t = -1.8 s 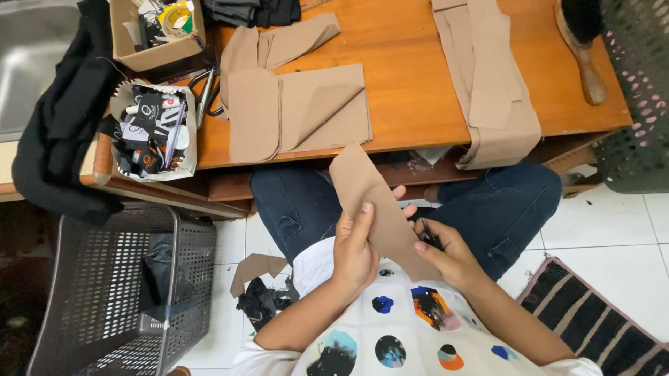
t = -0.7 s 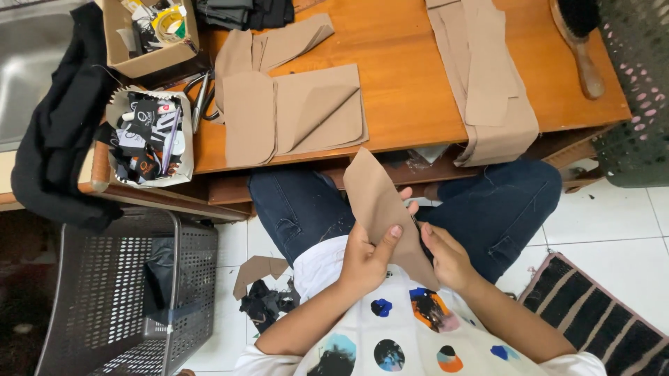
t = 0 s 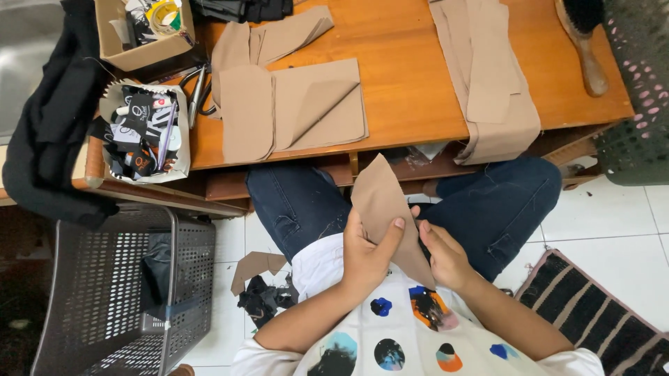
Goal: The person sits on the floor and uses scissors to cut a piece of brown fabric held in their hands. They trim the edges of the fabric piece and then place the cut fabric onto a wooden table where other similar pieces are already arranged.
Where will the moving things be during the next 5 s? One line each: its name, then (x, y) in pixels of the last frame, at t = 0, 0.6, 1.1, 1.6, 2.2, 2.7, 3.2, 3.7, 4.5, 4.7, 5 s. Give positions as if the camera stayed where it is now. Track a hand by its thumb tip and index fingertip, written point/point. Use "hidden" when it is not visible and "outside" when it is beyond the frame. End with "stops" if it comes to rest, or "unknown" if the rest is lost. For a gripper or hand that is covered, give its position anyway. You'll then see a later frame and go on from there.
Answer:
left hand: (408, 220)/(396, 196) (397, 215)/(381, 195) (395, 211)/(383, 194) (398, 213)/(384, 196) (399, 212)/(385, 198) (401, 214)/(383, 196) (398, 214)/(384, 194) (407, 215)/(390, 195) stops
right hand: (422, 227)/(404, 226) (432, 226)/(413, 235) (426, 225)/(409, 232) (421, 217)/(395, 242) (431, 221)/(411, 239) (421, 216)/(395, 235) (430, 224)/(414, 234) (427, 223)/(410, 233) (424, 207)/(394, 236) (431, 217)/(412, 238) (433, 217)/(415, 235)

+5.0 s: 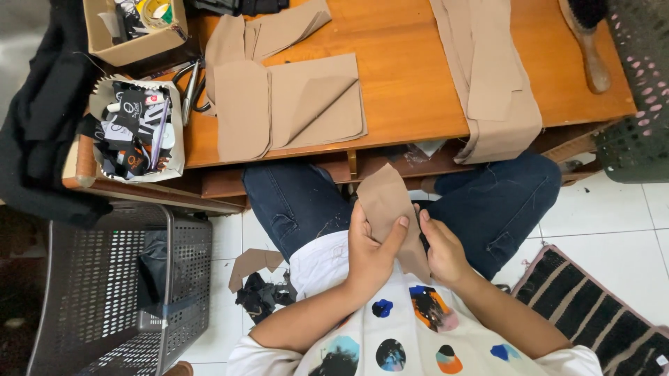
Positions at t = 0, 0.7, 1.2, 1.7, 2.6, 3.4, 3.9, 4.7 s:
left hand: (406, 215)/(387, 193) (404, 215)/(386, 194) (404, 216)/(386, 192) (395, 213)/(394, 200) (412, 230)/(389, 206) stops
right hand: (433, 216)/(415, 235) (432, 216)/(413, 234) (429, 209)/(404, 239) (404, 250)/(412, 259) (423, 229)/(409, 242) (423, 224)/(408, 237) (421, 227)/(403, 241) (416, 220)/(405, 244)

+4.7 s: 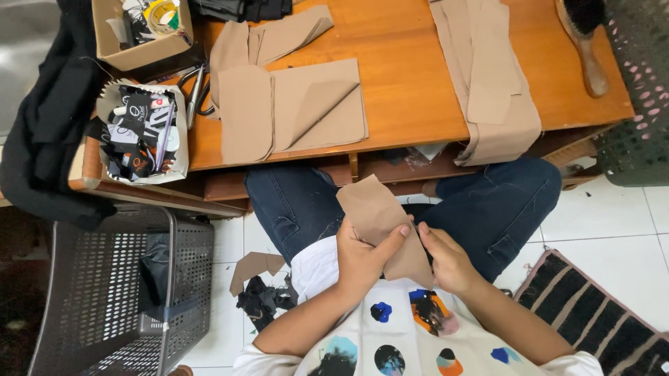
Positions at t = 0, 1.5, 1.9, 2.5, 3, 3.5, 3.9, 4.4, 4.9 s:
right hand: (416, 222)/(406, 246) (424, 223)/(415, 253) (419, 214)/(403, 252) (429, 224)/(425, 247) (425, 227)/(416, 244) (420, 219)/(402, 249) (425, 223)/(414, 247) stops

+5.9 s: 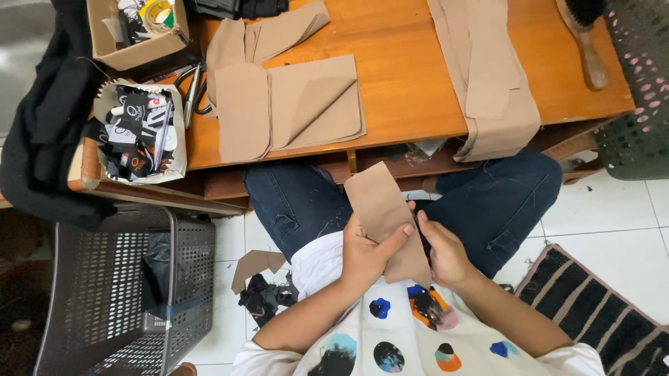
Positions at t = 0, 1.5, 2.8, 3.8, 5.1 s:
brown fabric piece: (387, 221) (390, 224) (395, 225) (395, 226) (368, 233)
small black thread snips: (423, 236) (424, 233) (427, 233) (424, 232) (409, 231)
left hand: (416, 228)/(399, 204) (419, 227)/(400, 206) (422, 230)/(399, 207) (423, 230)/(401, 207) (352, 218)/(362, 203)
right hand: (419, 209)/(411, 235) (420, 205)/(406, 238) (422, 202)/(415, 234) (420, 204)/(401, 234) (378, 246)/(383, 228)

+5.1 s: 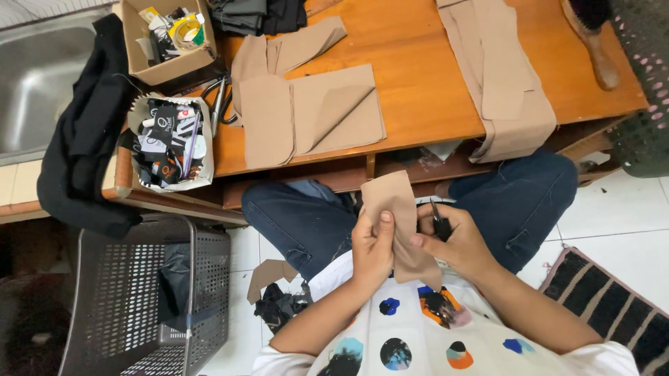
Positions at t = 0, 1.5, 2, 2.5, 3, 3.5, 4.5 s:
brown fabric piece: (400, 227) (399, 218) (410, 205) (413, 212) (418, 214) (419, 214) (412, 218)
small black thread snips: (440, 223) (454, 210) (454, 223) (447, 243) (447, 240) hidden hidden
left hand: (385, 212)/(392, 198) (381, 210)/(391, 210) (415, 197)/(408, 184) (429, 203)/(414, 192) (435, 209)/(425, 192) (435, 207)/(424, 191) (431, 209)/(412, 195)
right hand: (410, 239)/(414, 222) (426, 212)/(425, 209) (458, 200)/(437, 223) (445, 220)/(420, 223) (445, 215)/(410, 227) (442, 213)/(413, 230) (444, 217)/(423, 245)

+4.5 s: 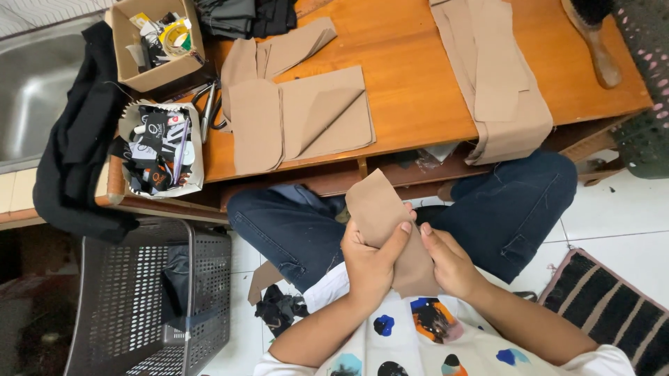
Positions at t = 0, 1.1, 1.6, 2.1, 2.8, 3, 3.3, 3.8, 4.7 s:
right hand: (430, 228)/(408, 257) (431, 235)/(420, 246) (425, 226)/(411, 260) (428, 234)/(418, 251) (423, 225)/(414, 258) (424, 221)/(410, 263) (425, 223)/(415, 260) (431, 231)/(421, 251) (430, 219)/(417, 261)

